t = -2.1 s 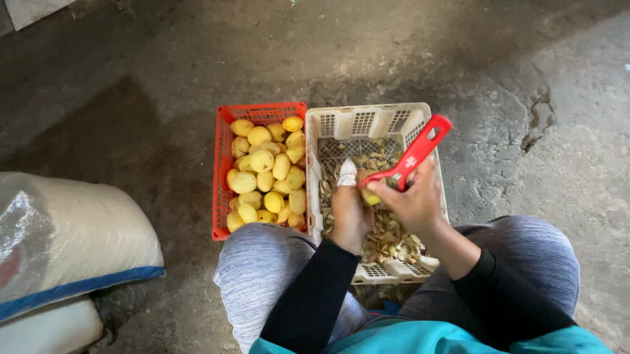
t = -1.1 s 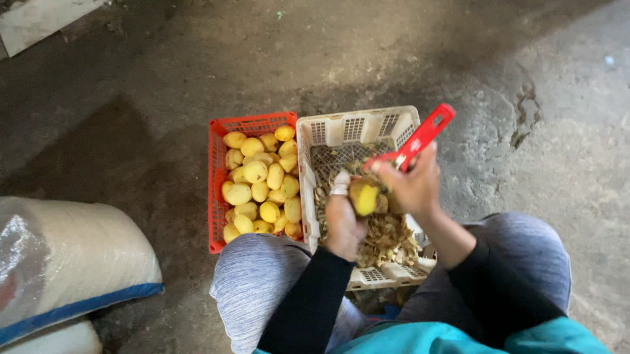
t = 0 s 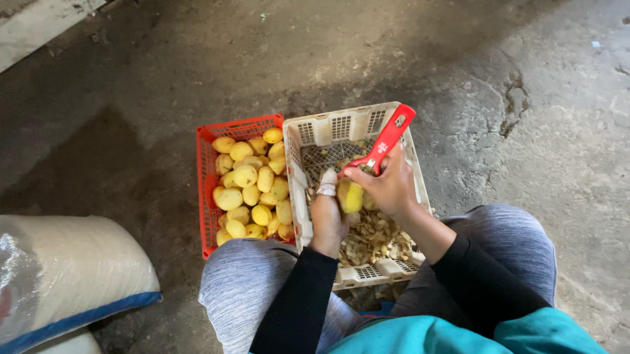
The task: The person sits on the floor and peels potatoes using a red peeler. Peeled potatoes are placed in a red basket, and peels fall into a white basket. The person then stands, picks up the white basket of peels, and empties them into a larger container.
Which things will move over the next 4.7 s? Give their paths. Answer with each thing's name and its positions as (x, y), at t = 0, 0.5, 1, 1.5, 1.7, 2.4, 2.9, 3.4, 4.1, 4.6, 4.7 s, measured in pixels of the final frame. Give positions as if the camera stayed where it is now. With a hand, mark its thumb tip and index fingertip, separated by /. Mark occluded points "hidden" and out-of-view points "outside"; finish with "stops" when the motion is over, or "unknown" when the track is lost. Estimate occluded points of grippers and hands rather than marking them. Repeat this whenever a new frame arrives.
red peeler: (382, 148) (388, 149) (401, 137) (374, 167) (373, 164) (392, 136) (381, 148) (392, 137) (399, 139) (381, 170) (381, 171)
potato: (349, 195) (342, 194) (345, 189) (342, 192) (343, 193) (364, 200) (346, 196) (365, 205) (344, 183) (342, 192) (342, 193)
left hand: (327, 173)/(341, 174) (322, 175)/(337, 178) (320, 172)/(345, 175) (316, 174)/(339, 182) (317, 166)/(338, 177) (334, 175)/(349, 179) (323, 176)/(341, 174) (339, 175)/(353, 182) (319, 170)/(340, 167) (317, 168)/(338, 176) (321, 170)/(340, 177)
right hand: (350, 171)/(377, 150) (351, 170)/(380, 147) (368, 154)/(393, 142) (344, 201)/(354, 179) (340, 189)/(369, 155) (357, 155)/(384, 148) (348, 169)/(376, 155) (358, 157)/(383, 149) (369, 154)/(386, 138) (349, 204)/(358, 180) (345, 201)/(363, 171)

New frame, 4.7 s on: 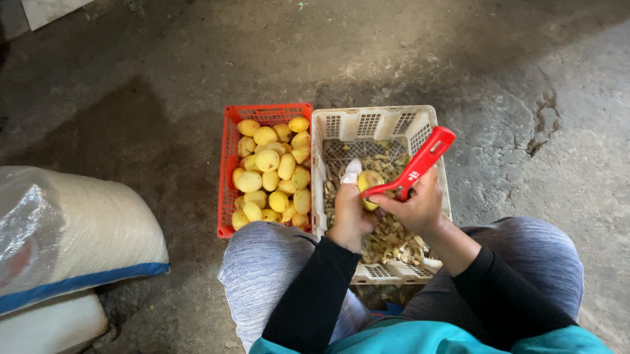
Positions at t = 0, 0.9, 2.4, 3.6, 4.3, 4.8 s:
red peeler: (417, 169) (418, 141) (436, 136) (442, 140) (423, 153) (448, 141)
potato: (370, 188) (383, 200) (398, 200) (379, 188) (379, 193) (266, 162)
left hand: (352, 162)/(370, 172) (373, 170)/(383, 175) (380, 169)/(389, 177) (358, 169)/(377, 173) (359, 171)/(369, 170) (263, 185)/(287, 174)
right hand: (375, 196)/(400, 167) (385, 160)/(409, 152) (398, 154)/(430, 149) (403, 154)/(431, 144) (391, 172)/(413, 149) (422, 152)/(446, 149)

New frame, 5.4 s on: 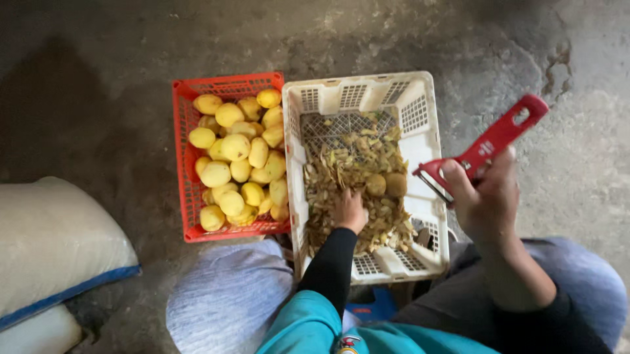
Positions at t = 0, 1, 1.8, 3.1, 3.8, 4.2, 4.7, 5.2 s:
red peeler: (482, 150) (447, 171) (419, 161) (426, 168) (438, 133) (443, 149) (438, 143) (432, 159)
potato: hidden (370, 214) (362, 221) (358, 206) (383, 218) (355, 198) (371, 216) (363, 209)
left hand: (366, 206)/(359, 191) (354, 183)/(370, 184) (352, 180)/(381, 188) (323, 172)/(354, 176) (353, 174)/(369, 178) (326, 168)/(352, 175) (352, 174)/(369, 178) (337, 174)/(357, 176)
right hand: (451, 164)/(478, 155) (407, 198)/(433, 172) (371, 180)/(412, 159) (375, 189)/(417, 158) (390, 150)/(427, 142) (400, 169)/(428, 156) (385, 162)/(427, 146) (384, 185)/(417, 157)

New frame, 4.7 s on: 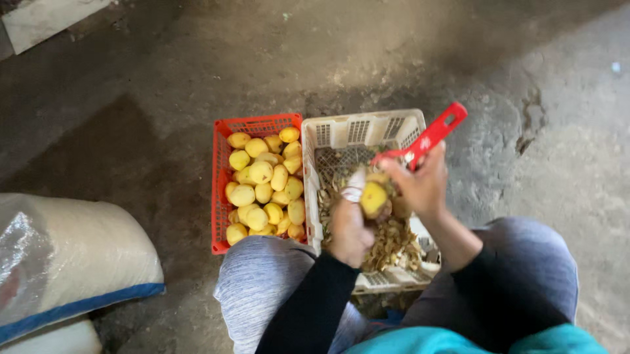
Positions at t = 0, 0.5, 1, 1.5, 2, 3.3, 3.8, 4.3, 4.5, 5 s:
red peeler: (423, 144) (419, 154) (412, 160) (411, 160) (425, 154) (433, 141) (410, 159) (407, 160) (423, 142) (438, 142)
left hand: (358, 172)/(373, 177) (347, 175)/(363, 178) (350, 179)/(360, 178) (348, 173)/(365, 175) (344, 171)/(363, 176) (344, 173)/(361, 171) (344, 170)/(363, 176) (340, 171)/(358, 177) (355, 177)/(365, 180) (351, 172)/(365, 178)
right hand: (384, 161)/(415, 147) (384, 176)/(408, 155) (378, 179)/(401, 154) (379, 182)/(399, 157) (383, 175)/(413, 154) (395, 158)/(420, 145) (372, 184)/(398, 161) (367, 185)/(399, 158) (380, 165)/(409, 154) (395, 155)/(428, 142)

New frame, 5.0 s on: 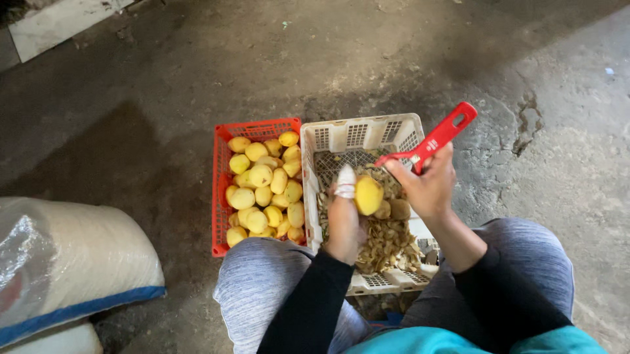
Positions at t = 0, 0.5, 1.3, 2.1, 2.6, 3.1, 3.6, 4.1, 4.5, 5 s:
red peeler: (430, 144) (418, 147) (426, 144) (405, 150) (409, 144) (423, 145) (418, 145) (397, 167) (397, 165) (400, 161)
potato: (368, 195) (366, 200) (374, 188) (373, 197) (372, 196) (361, 195) (380, 206) (365, 200) stops
left hand: (348, 176)/(362, 181) (349, 175)/(362, 183) (385, 201)/(373, 178) (394, 213)/(374, 189) (393, 208)/(362, 182) (337, 175)/(361, 179) (361, 179)/(367, 178) (338, 177)/(358, 181) (337, 180)/(348, 180) (341, 178)/(352, 177)
right hand: (390, 158)/(421, 144) (380, 169)/(406, 148) (391, 165)/(418, 147) (375, 171)/(404, 152) (378, 163)/(404, 148) (389, 164)/(409, 146) (383, 161)/(411, 153) (364, 191)/(392, 170) (360, 189)/(386, 172) (368, 176)/(393, 168)

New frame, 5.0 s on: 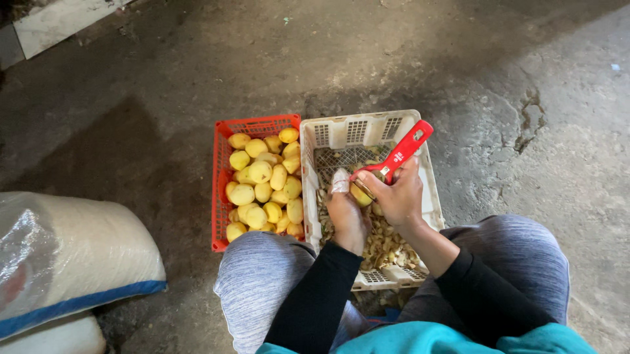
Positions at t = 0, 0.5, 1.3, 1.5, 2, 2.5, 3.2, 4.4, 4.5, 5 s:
red peeler: (398, 156) (396, 162) (413, 142) (406, 154) (421, 143) (410, 145) (417, 148) (410, 160) (428, 143) (407, 166)
potato: (361, 193) (355, 189) (366, 193) (365, 196) (365, 187) (373, 200) (359, 198) (368, 195) (379, 202) (364, 190)
left hand: (338, 173)/(350, 172) (332, 167)/(349, 172) (347, 170)/(359, 171) (343, 169)/(357, 173) (342, 168)/(362, 170) (358, 171)/(376, 175) (335, 170)/(362, 179) (348, 167)/(366, 171) (360, 170)/(374, 174) (344, 168)/(360, 174)
right hand: (366, 171)/(390, 164) (364, 178)/(393, 160) (380, 158)/(408, 147) (375, 173)/(394, 147) (388, 160)/(411, 146) (373, 162)/(403, 145) (378, 167)/(407, 152) (374, 184)/(405, 157) (384, 161)/(417, 146) (370, 192)/(398, 160)

